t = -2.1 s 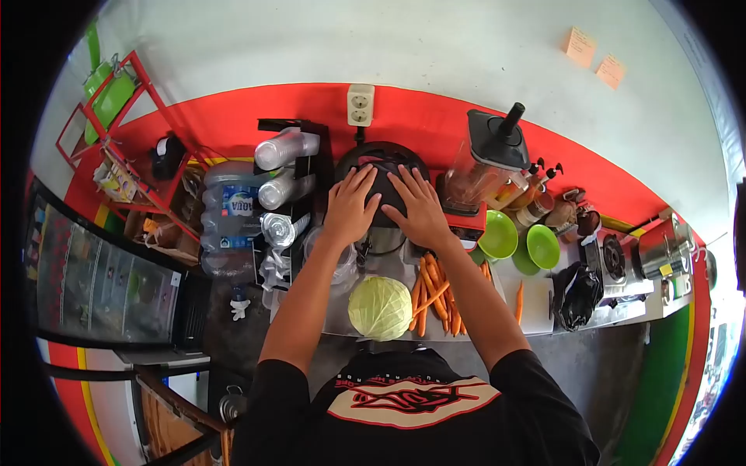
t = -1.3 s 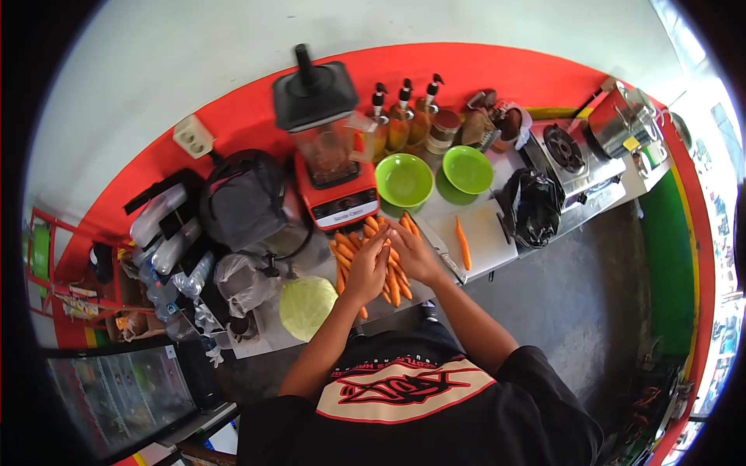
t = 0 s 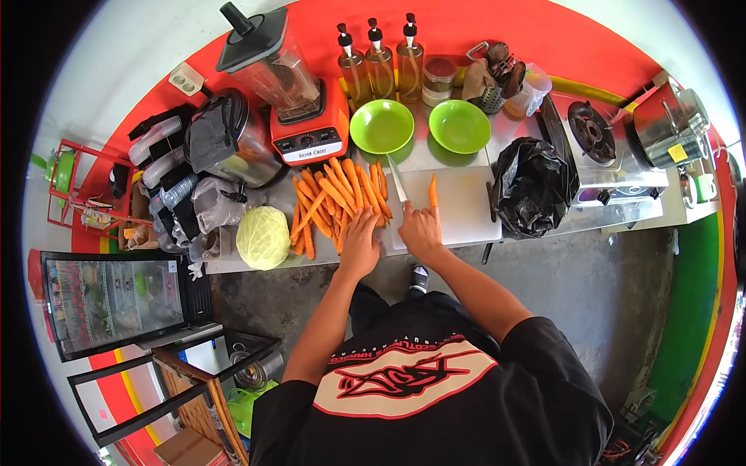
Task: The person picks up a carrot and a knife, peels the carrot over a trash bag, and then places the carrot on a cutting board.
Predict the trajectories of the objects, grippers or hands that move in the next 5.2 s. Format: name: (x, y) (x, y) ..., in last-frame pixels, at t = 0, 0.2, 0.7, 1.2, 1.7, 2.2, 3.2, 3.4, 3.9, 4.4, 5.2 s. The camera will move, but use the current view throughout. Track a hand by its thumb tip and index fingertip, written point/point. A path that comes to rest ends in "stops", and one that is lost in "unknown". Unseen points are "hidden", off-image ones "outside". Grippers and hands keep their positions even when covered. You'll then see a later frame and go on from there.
single orange carrot: (434, 192) (434, 192) (433, 199) (434, 198) (449, 197) (463, 218) (457, 221) (463, 212) (507, 207) (512, 217) (517, 220)
steel kitchen knife: (399, 189) (406, 192) (461, 193) (490, 200) (532, 197) (491, 197) (503, 187) (503, 176) (523, 172) (528, 191) (530, 201)
left hand: (374, 240)/(376, 216) (375, 236)/(377, 217) (436, 222)/(432, 201) (438, 218)/(431, 191) (444, 210)/(440, 191) (475, 218)/(475, 209) (474, 244)/(451, 214) (475, 218)/(460, 196) (517, 213)/(509, 180) (521, 222)/(523, 205) (525, 227)/(531, 213)
right hand: (406, 224)/(411, 205) (411, 220)/(415, 212) (472, 233)/(474, 218) (492, 238)/(496, 231) (517, 231)/(528, 230) (516, 224)/(518, 215) (516, 218)/(515, 203) (520, 213)/(517, 197) (550, 206)/(541, 180) (554, 219)/(545, 186) (556, 223)/(547, 195)

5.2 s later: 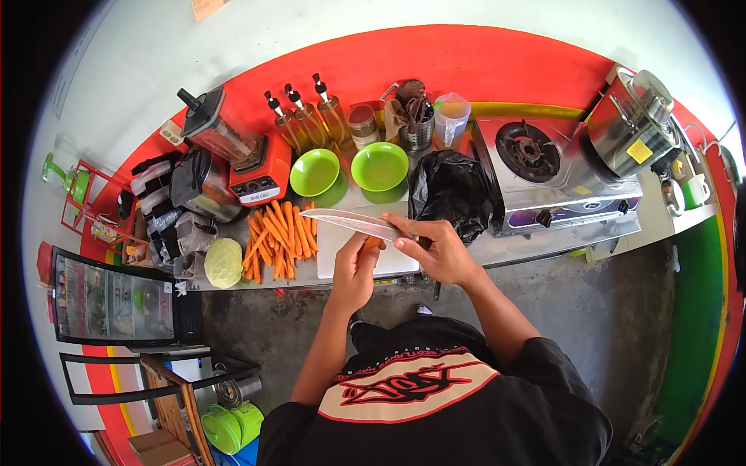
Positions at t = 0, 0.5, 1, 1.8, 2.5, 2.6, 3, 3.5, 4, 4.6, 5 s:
single orange carrot: (372, 243) (381, 241) (401, 220) (435, 205) (447, 212) (446, 213) (435, 210) (436, 209) (437, 211) (434, 212) (427, 207)
steel kitchen knife: (360, 223) (374, 200) (470, 185) (474, 180) (448, 173) (445, 176) (425, 208) (418, 213) (419, 216) (414, 217) (405, 208)
left hand: (375, 249)/(382, 236) (386, 246)/(393, 224) (404, 235)/(406, 206) (414, 198)/(420, 195) (452, 223)/(451, 210) (450, 222)/(449, 209) (439, 222)/(437, 204) (431, 222)/(436, 201) (433, 223)/(438, 204) (430, 224)/(434, 203) (424, 221)/(425, 201)
right hand: (399, 243)/(392, 217) (406, 228)/(400, 208) (476, 198)/(468, 198) (459, 215)/(457, 214) (450, 219)/(450, 209) (455, 219)/(453, 206) (458, 233)/(455, 199) (449, 239)/(449, 197) (451, 241)/(451, 199) (448, 241)/(447, 201) (436, 235)/(437, 199)

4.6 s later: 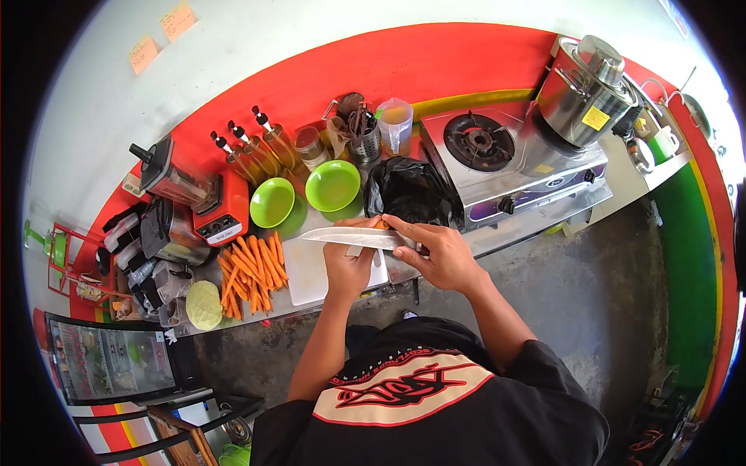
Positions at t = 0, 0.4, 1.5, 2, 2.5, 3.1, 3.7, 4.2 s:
single orange carrot: (380, 226) (372, 222) (360, 227) (371, 224) (371, 218) (369, 210) (375, 211) (374, 215)
steel kitchen knife: (358, 236) (348, 229) (339, 241) (361, 211) (365, 205) (396, 177) (417, 176) (383, 188)
left hand: (379, 238)/(377, 218) (373, 237)/(369, 217) (358, 239)/(353, 219) (380, 229)/(380, 213) (381, 221)/(383, 208) (380, 213)/(377, 199) (382, 213)/(379, 204) (377, 218)/(379, 211)
right hand: (397, 254)/(389, 214) (383, 250)/(379, 214) (378, 250)/(366, 217) (389, 233)/(384, 209) (393, 225)/(390, 201) (410, 195)/(402, 194) (415, 200)/(409, 207) (408, 205)/(399, 204)

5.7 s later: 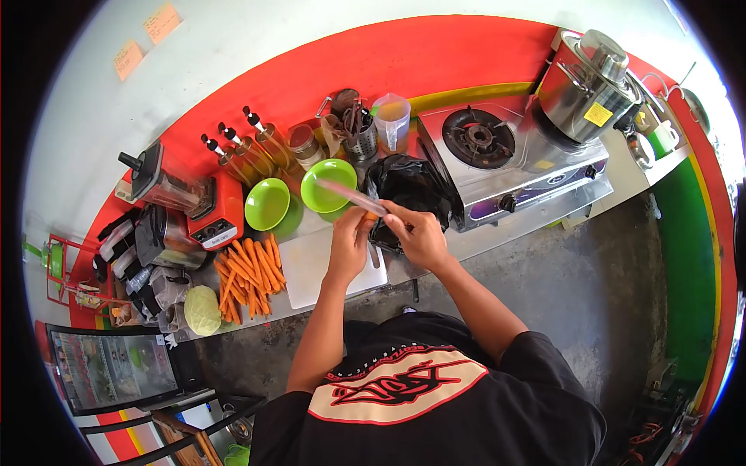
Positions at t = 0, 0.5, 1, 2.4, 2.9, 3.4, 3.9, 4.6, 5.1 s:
single orange carrot: (369, 218) (360, 237) (367, 239) (369, 248) (362, 253) (369, 249) (372, 244) (338, 241) (325, 239)
steel kitchen knife: (358, 198) (410, 184) (416, 181) (352, 230) (343, 228) (382, 200) (359, 228) (321, 221) (306, 217)
left hand: (373, 219)/(375, 208) (357, 212)/(367, 209) (367, 217)/(376, 214) (364, 231)/(371, 222) (358, 234)/(367, 231) (365, 232)/(372, 219) (371, 232)/(368, 212) (336, 231)/(342, 218) (326, 230)/(332, 215)
right hand: (386, 219)/(384, 201) (412, 205)/(402, 213) (414, 208)/(407, 215) (376, 245)/(372, 208) (370, 242)/(363, 216) (394, 217)/(394, 205) (382, 243)/(378, 209) (342, 241)/(341, 201) (329, 239)/(331, 196)

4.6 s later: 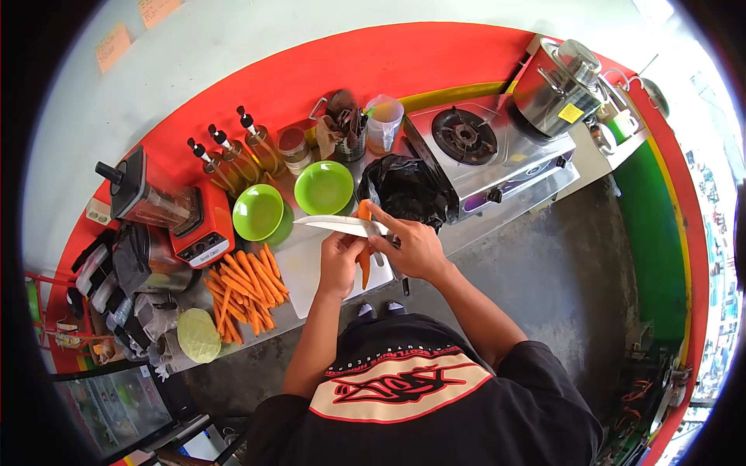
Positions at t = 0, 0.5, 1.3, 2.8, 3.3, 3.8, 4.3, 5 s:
single orange carrot: (365, 243) (354, 242) (369, 231) (389, 224) (391, 226) (388, 227) (391, 227) (396, 226)
steel kitchen knife: (350, 225) (337, 222) (360, 190) (371, 204) (372, 199) (376, 214) (382, 200) (384, 208)
left hand: (362, 234)/(366, 220) (355, 233)/(359, 218) (368, 219)/(370, 202) (388, 217)/(392, 208) (391, 219)/(395, 210) (386, 217)/(386, 202) (391, 221)/(392, 207) (396, 224)/(397, 210)
right hand: (372, 242)/(369, 203) (363, 241)/(362, 199) (385, 210)/(378, 182) (400, 218)/(393, 181) (402, 215)/(396, 188) (406, 217)/(402, 181) (407, 215)/(401, 182) (408, 221)/(401, 186)

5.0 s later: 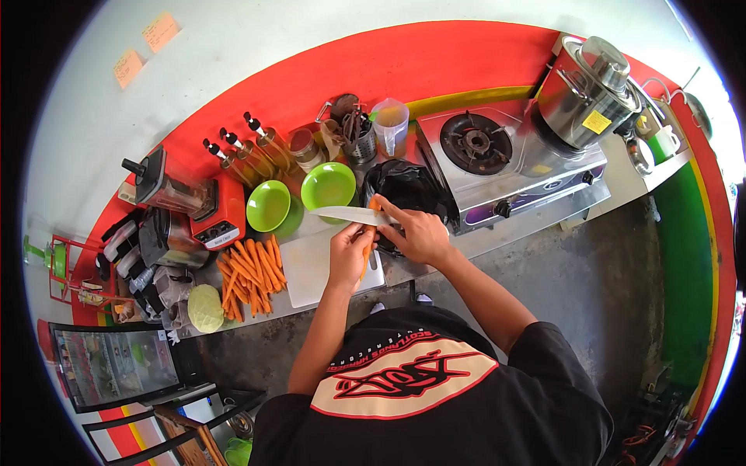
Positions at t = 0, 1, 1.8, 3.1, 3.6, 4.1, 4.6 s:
single orange carrot: (371, 234) (368, 228) (383, 234) (374, 229) (379, 231) (380, 220) (380, 222)
steel kitchen knife: (358, 216) (366, 218) (371, 238) (357, 244) (373, 208) (369, 226) (372, 219)
left hand: (370, 232)/(375, 218) (362, 230)/(366, 215) (384, 247)/(381, 230) (378, 253)/(370, 232) (383, 249)/(375, 229) (375, 236)/(377, 225) (380, 236)/(375, 222)
right hand: (381, 230)/(378, 195) (389, 233)/(393, 197) (396, 252)/(390, 218) (385, 258)/(379, 218) (398, 227)/(395, 196) (394, 242)/(394, 202) (399, 231)/(395, 199)

